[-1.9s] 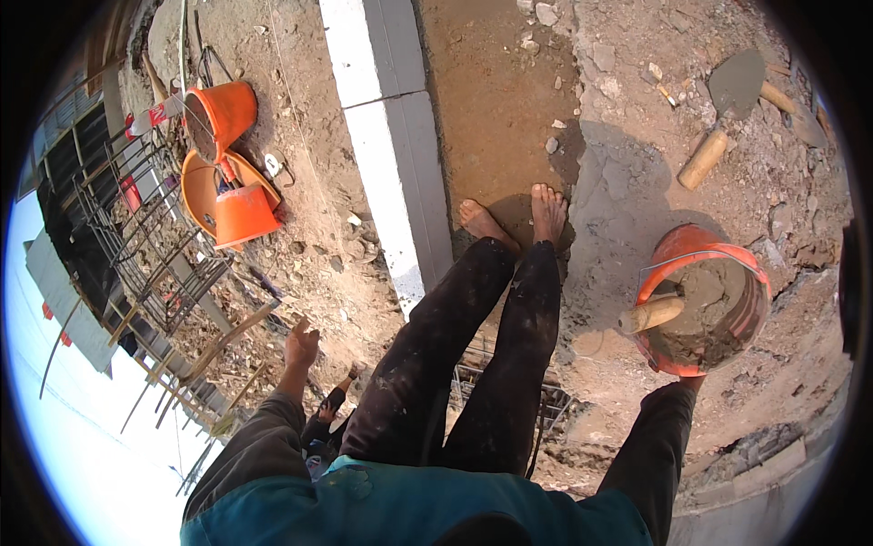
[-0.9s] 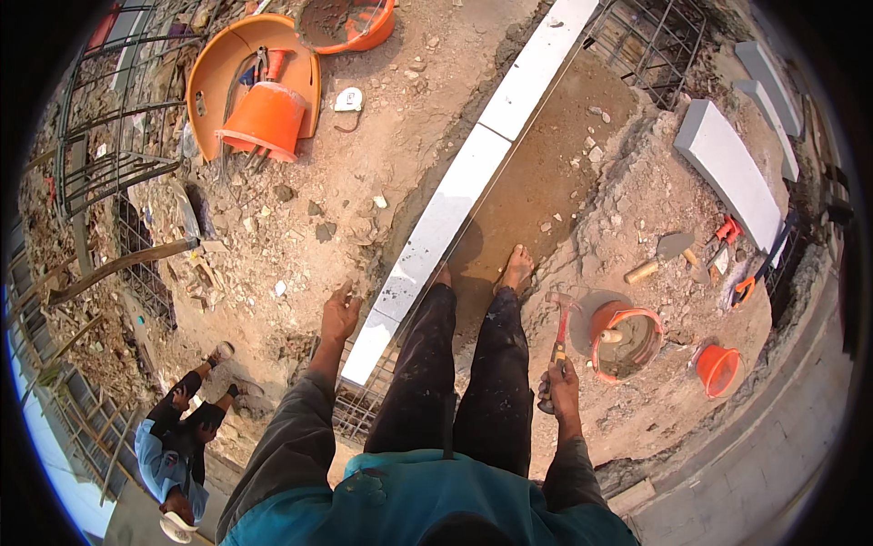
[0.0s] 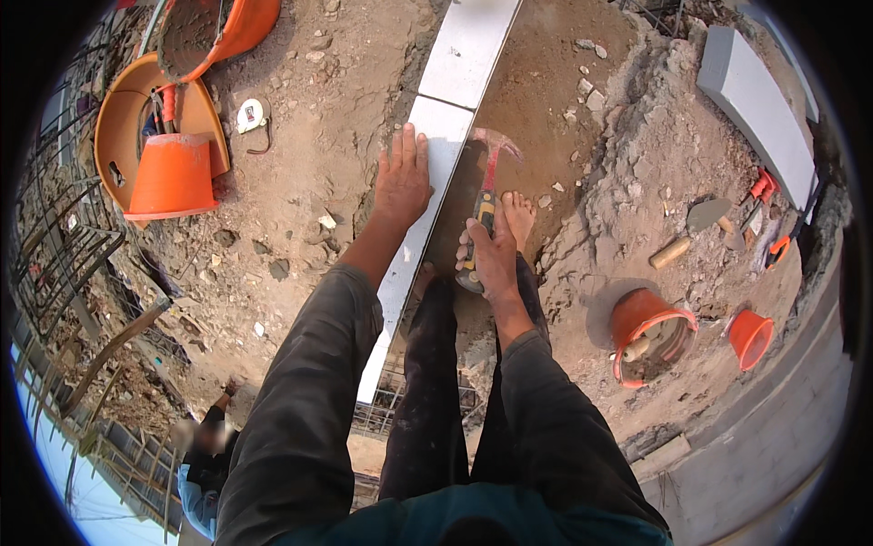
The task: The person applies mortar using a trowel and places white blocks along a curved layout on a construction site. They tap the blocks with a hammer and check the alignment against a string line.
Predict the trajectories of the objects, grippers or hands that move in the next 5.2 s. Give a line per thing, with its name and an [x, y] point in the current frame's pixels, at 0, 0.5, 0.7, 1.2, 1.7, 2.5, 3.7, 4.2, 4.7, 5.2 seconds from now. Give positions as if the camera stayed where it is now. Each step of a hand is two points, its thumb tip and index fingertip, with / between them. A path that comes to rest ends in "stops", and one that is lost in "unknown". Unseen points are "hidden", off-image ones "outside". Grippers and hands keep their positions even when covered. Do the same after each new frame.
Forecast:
red claw hammer with black and yellow grip: [486, 202] [500, 195] [480, 189] [496, 198] [493, 195] [509, 190] [475, 173] [473, 174] [481, 170] [484, 184]
left hand: [429, 183]/[422, 136] [424, 185]/[419, 140] [419, 180]/[414, 140] [420, 191]/[417, 135] [420, 180]/[445, 109] [417, 178]/[440, 108] [414, 180]/[440, 106] [416, 180]/[442, 107] [417, 180]/[441, 106] [411, 175]/[438, 106]
right hand: [470, 221]/[479, 202] [485, 211]/[500, 191] [462, 204]/[475, 185] [480, 213]/[497, 196] [475, 206]/[498, 194] [494, 191]/[511, 186] [463, 183]/[477, 172] [458, 180]/[464, 173] [460, 173]/[476, 164] [472, 191]/[476, 186]

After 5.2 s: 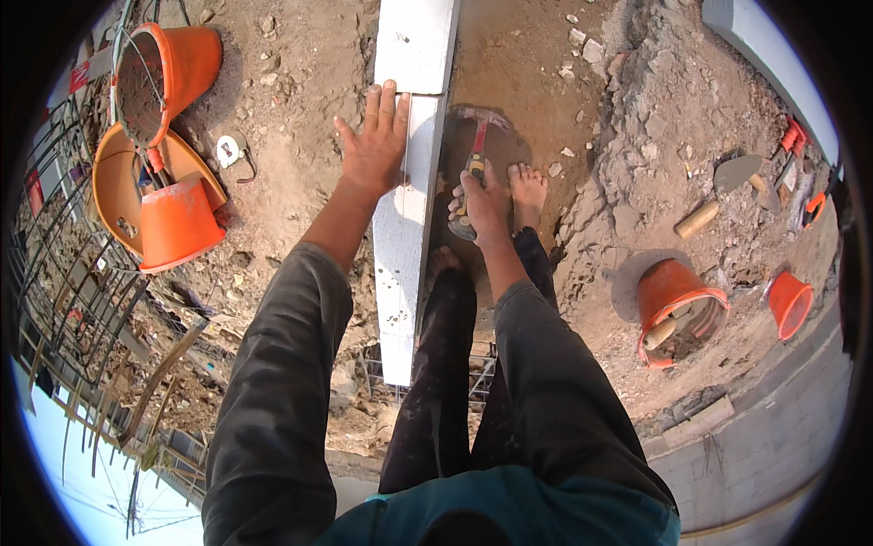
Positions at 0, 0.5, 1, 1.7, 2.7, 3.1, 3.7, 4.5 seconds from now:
red claw hammer with black and yellow grip: [475, 164] [493, 150] [490, 209] [473, 189] [504, 155] [488, 135] [610, 266] [567, 409]
left hand: [396, 168]/[404, 94] [400, 172]/[405, 94] [398, 175]/[345, 135] [410, 173]/[376, 145] [415, 129]/[407, 84] [420, 139]/[403, 88] [351, 325]/[315, 312] [444, 452]/[433, 440]
right hand: [462, 175]/[468, 166] [469, 157]/[475, 146] [482, 235]/[505, 199] [487, 218]/[481, 177] [498, 189]/[505, 157] [503, 162]/[502, 123] [602, 276]/[605, 278] [565, 416]/[570, 412]

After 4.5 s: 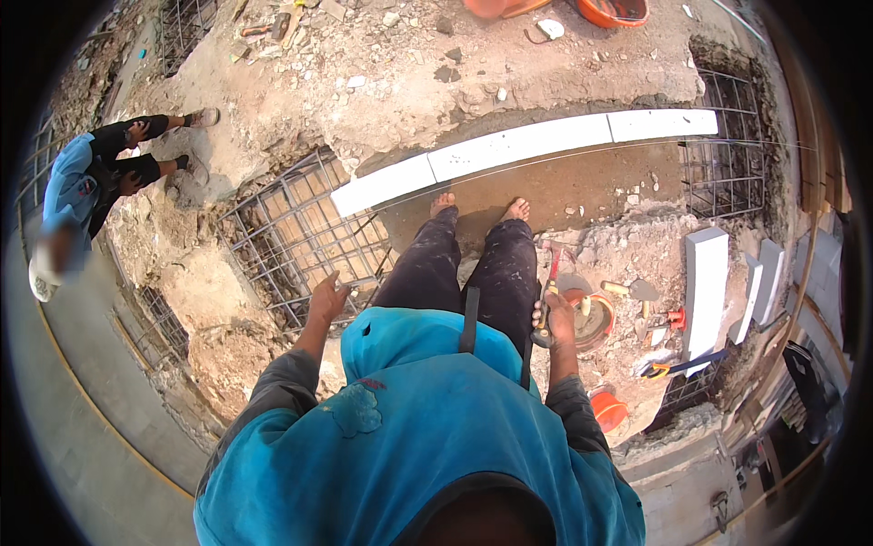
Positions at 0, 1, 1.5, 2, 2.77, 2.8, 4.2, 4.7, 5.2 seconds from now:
red claw hammer with black and yellow grip: [550, 288] [569, 314] [449, 232] [346, 262] [406, 284] [407, 288] [334, 302] [341, 328] [323, 329]
wooden-handled trowel with rounded blade: [633, 289] [633, 289] [633, 289] [633, 289] [650, 163] [648, 158] [574, 170] [561, 193] [463, 206]
left hand: [347, 288]/[336, 273] [361, 260]/[357, 247] [458, 196]/[453, 210] [356, 239]/[355, 244] [415, 296]/[415, 304] [415, 300]/[416, 308] [339, 307]/[338, 315] [348, 333]/[348, 340] [327, 332]/[329, 339]
right hand: [547, 292]/[543, 296] [559, 318]/[557, 317] [556, 288]/[554, 269] [588, 294]/[588, 305] [638, 177]/[643, 176] [638, 172]/[642, 171] [550, 188]/[567, 183] [533, 208]/[554, 203] [438, 230]/[453, 220]

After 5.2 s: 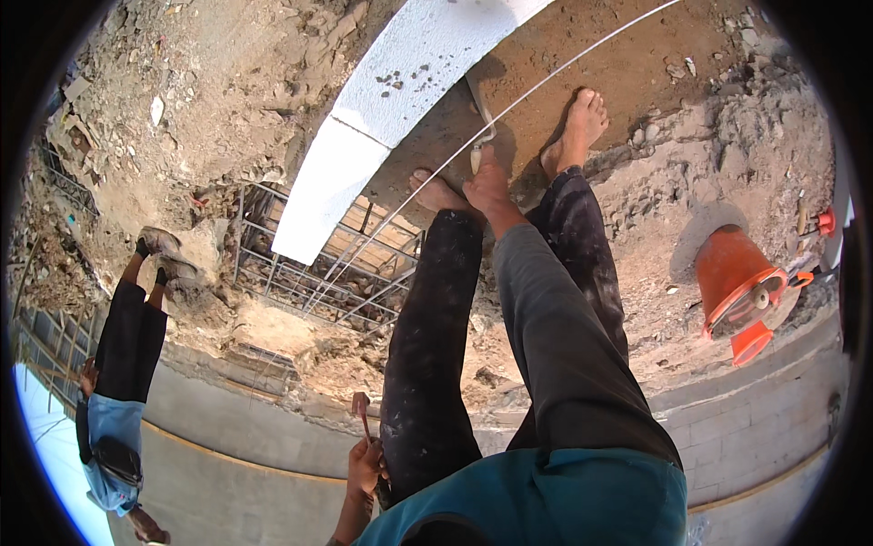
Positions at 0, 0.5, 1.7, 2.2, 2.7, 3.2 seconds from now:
red claw hammer with black and yellow grip: [370, 440] [377, 438] [451, 444] [449, 435] [338, 421] [253, 428]
wooden-handled trowel with rounded blade: [484, 120] [475, 136] [488, 169] outside [807, 320] [746, 382]
left hand: [377, 440]/[382, 449] [384, 436]/[390, 446] [459, 444]/[463, 455] [455, 434]/[464, 433] [352, 430]/[350, 414] [242, 438]/[261, 414]
right hand: [467, 177]/[481, 148] [471, 186]/[482, 162] [548, 194]/[530, 167] [641, 9]/outside [738, 383]/[755, 362] [716, 386]/[715, 387]

